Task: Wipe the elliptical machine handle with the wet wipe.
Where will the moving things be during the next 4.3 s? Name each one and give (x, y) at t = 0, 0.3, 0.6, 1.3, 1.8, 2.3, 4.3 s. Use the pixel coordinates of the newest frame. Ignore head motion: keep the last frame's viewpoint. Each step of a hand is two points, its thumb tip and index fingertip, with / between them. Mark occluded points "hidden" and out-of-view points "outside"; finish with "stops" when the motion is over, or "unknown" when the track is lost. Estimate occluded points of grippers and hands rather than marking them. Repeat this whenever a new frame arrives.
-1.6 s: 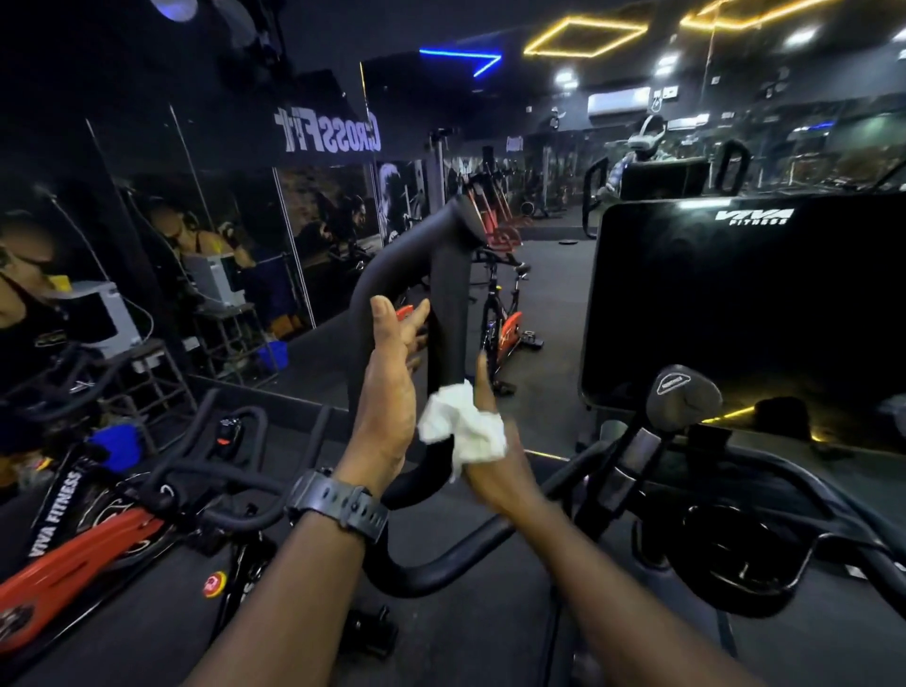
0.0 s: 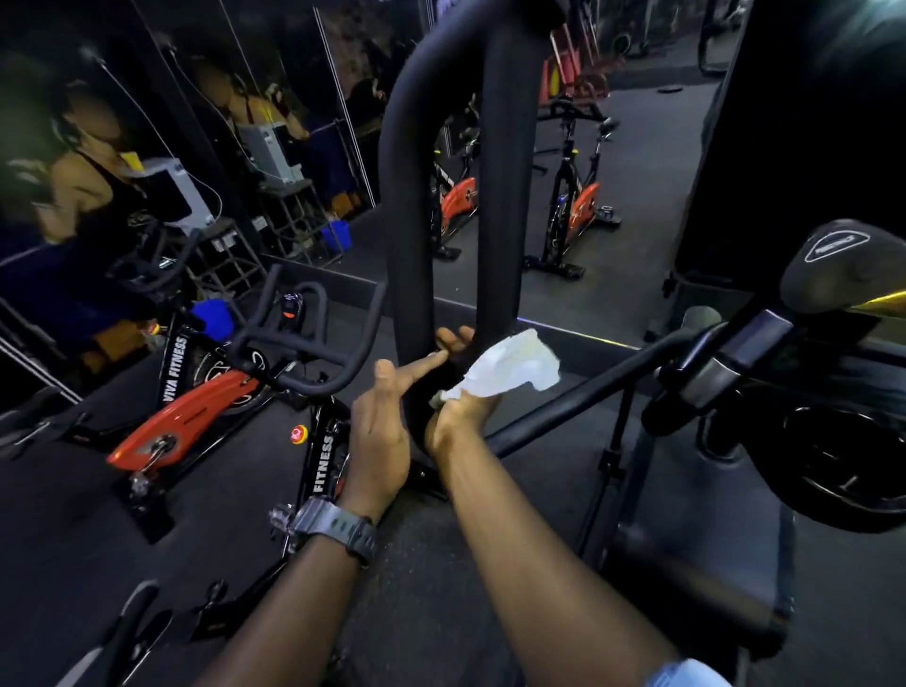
white wet wipe: (507, 367) (450, 359) (458, 334) (440, 413) (423, 418) (407, 413) (428, 207)
left hand: (383, 357)/(442, 357) (377, 351)/(429, 356) (386, 358)/(414, 354) (372, 355)/(406, 361) (361, 370)/(409, 377) (350, 368)/(412, 384) (339, 286)/(402, 278)
right hand: (473, 364)/(460, 350) (436, 381)/(430, 372) (444, 379)/(434, 357) (433, 419)/(421, 436) (416, 415)/(433, 384) (428, 454)/(404, 430) (462, 173)/(460, 197)

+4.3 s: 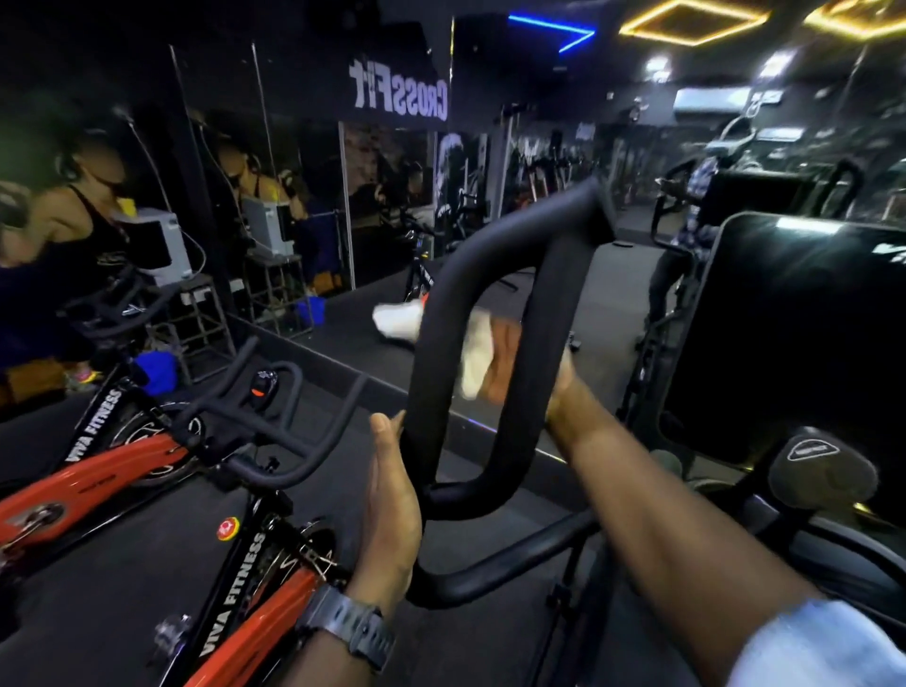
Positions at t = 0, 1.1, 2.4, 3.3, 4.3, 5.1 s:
white wet wipe: (460, 344) (434, 521) (427, 591) (420, 594) (403, 601) (471, 558)
left hand: (376, 413)/(420, 400) (347, 451)/(406, 441) (350, 535)/(396, 518) (368, 545)/(408, 537) (375, 552)/(424, 551) (370, 571)/(402, 563)
right hand: (495, 321)/(493, 342) (450, 446)/(404, 494) (409, 627)/(421, 562) (413, 604)/(422, 582) (405, 601)/(405, 574) (471, 599)/(459, 573)

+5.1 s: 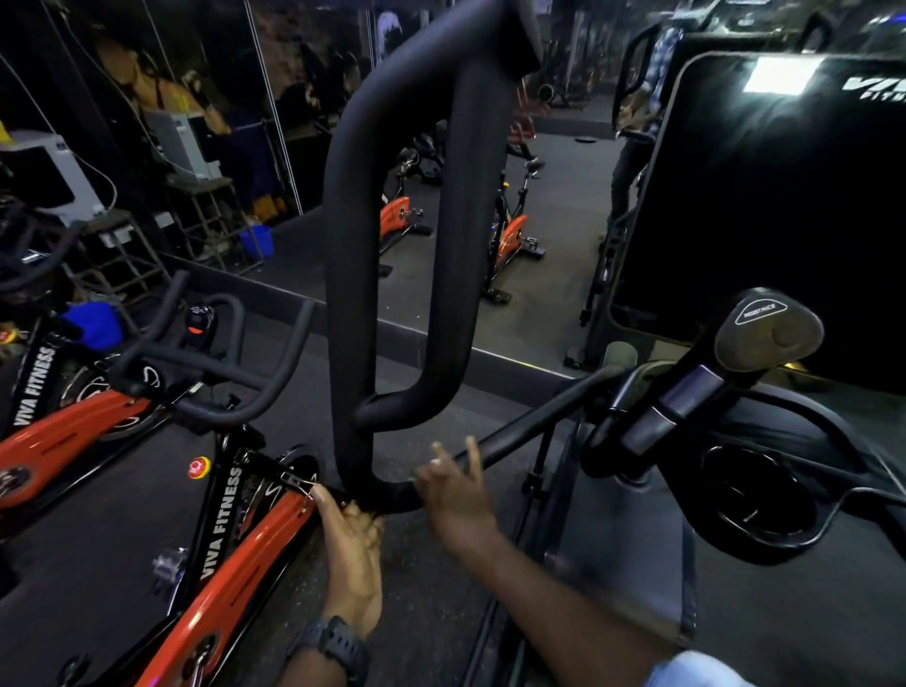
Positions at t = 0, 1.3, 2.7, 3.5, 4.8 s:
white wet wipe: (432, 463) (465, 457) (500, 425) (520, 410) (520, 410)
left hand: (320, 489)/(361, 477) (387, 513)/(389, 511) (452, 531)/(428, 458) (497, 517)/(455, 442) (525, 512)/(485, 426)
right hand: (435, 500)/(422, 478) (488, 479)/(464, 456) (507, 455)/(495, 438) (527, 457)/(509, 413) (523, 437)/(517, 409)

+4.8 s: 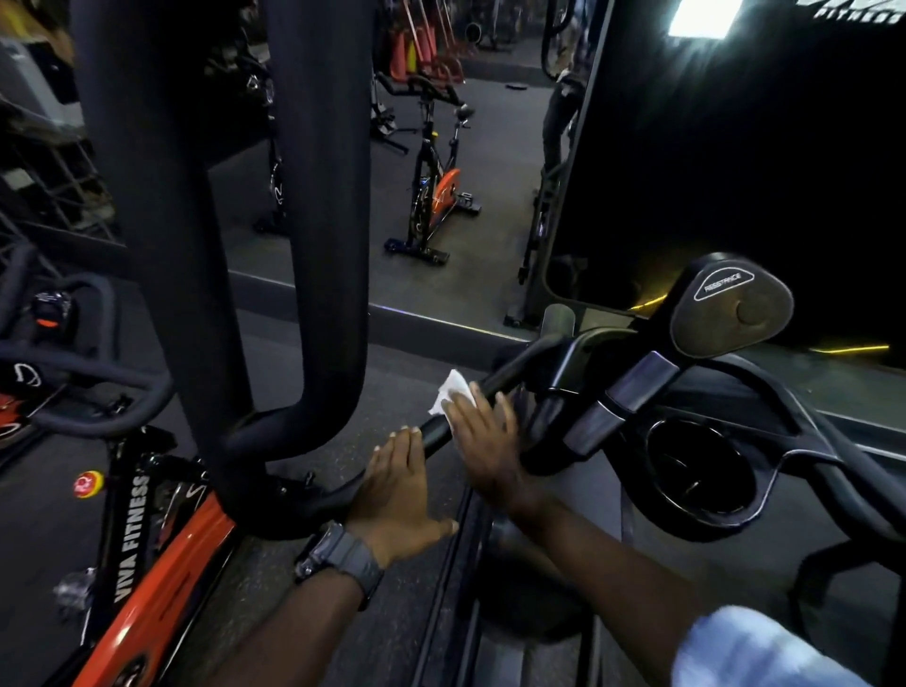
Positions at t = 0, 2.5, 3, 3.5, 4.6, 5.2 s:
white wet wipe: (453, 394) (297, 518) (285, 511) (271, 502) (224, 565) (230, 527)
left hand: (463, 511)/(413, 418) (288, 603)/(270, 505) (171, 558)/(226, 506) (54, 584)/(218, 468) (102, 558)/(217, 486) (70, 547)/(237, 486)
right hand: (458, 424)/(450, 393) (314, 480)/(244, 507) unknown

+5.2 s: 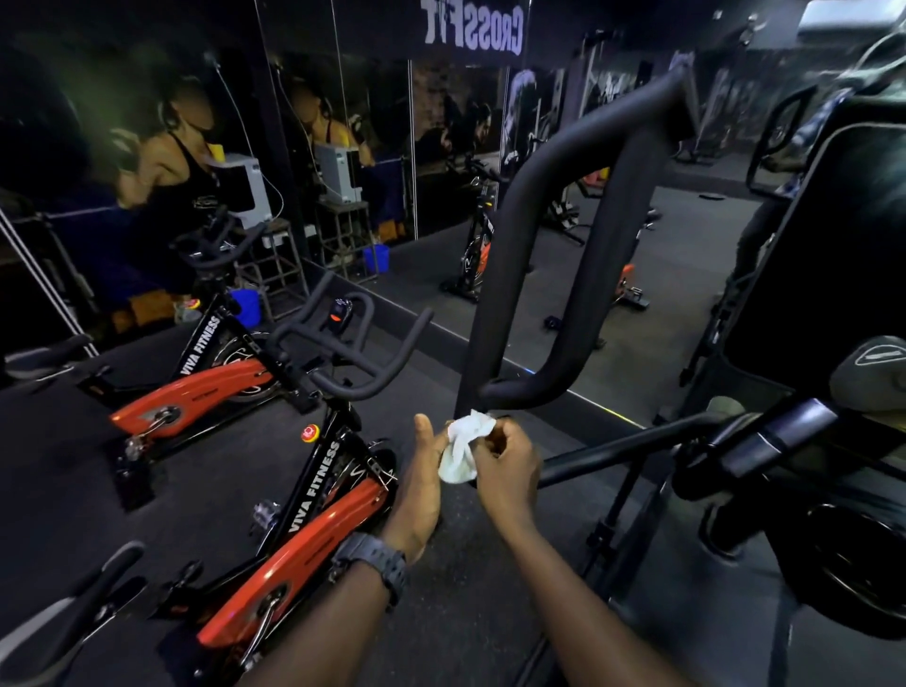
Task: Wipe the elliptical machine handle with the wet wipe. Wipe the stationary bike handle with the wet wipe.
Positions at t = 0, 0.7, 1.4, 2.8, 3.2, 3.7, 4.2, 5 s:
white wet wipe: (463, 446) (491, 273) (480, 252) (675, 59) (658, 60) (339, 174) (312, 376) (340, 393)
left hand: (418, 406)/(478, 419) (437, 283)/(514, 300) (429, 180)/(516, 221) outside/(631, 73) outside/(627, 75) (138, 69)/(259, 137) (152, 294)/(221, 303) (267, 371)/(296, 370)
right hand: (477, 445)/(474, 440) (506, 221)/(503, 219) (505, 273)/(513, 279) (714, 79)/(697, 79) (702, 49)/(693, 57) (371, 151)/(364, 156) (315, 359)/(319, 350) (341, 378)/(348, 381)

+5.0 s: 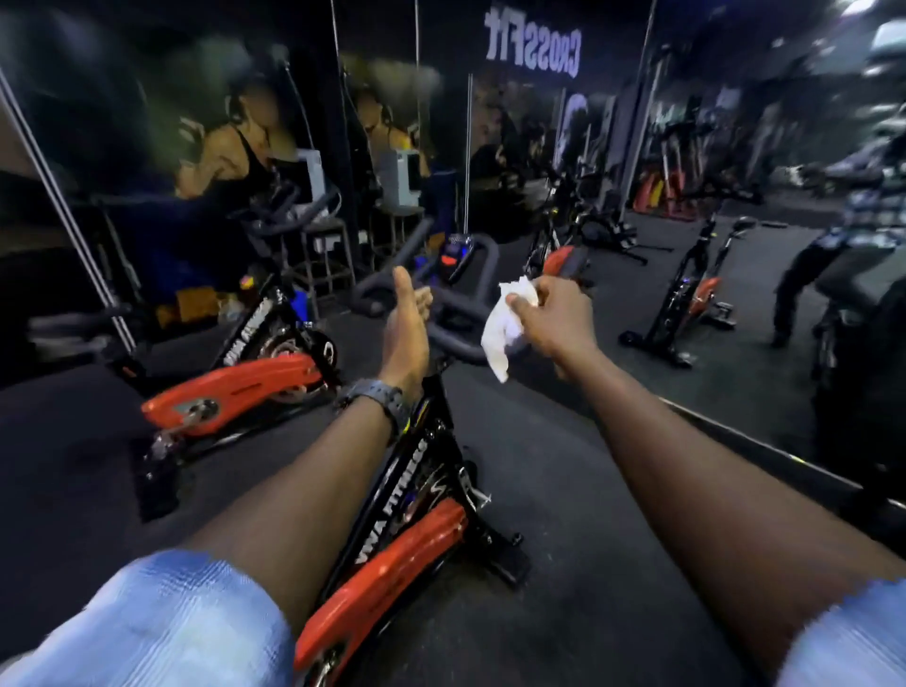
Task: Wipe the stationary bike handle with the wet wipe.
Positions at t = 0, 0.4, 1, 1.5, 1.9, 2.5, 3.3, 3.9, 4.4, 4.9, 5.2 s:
white wet wipe: (505, 324) (472, 299) (422, 324) (427, 314) (425, 327) (438, 337) (435, 329) (436, 338) (464, 342) (527, 323) (532, 350)
left hand: (397, 273)/(428, 291) (351, 236)/(390, 264) (395, 272)/(426, 302) (395, 255)/(431, 285) (401, 267)/(434, 298) (397, 256)/(434, 296) (412, 263)/(447, 294) (419, 265)/(454, 298) (420, 263)/(456, 298) (423, 270)/(455, 306) (430, 287)/(451, 320)
right hand: (514, 296)/(519, 305) (480, 276)/(493, 278) (409, 343)/(414, 336) (413, 349)/(412, 327) (415, 339)/(417, 324) (444, 346)/(439, 324) (412, 340)/(428, 324) (411, 343)/(447, 339) (429, 351)/(448, 327) (510, 336)/(537, 337) (517, 345)/(530, 346)

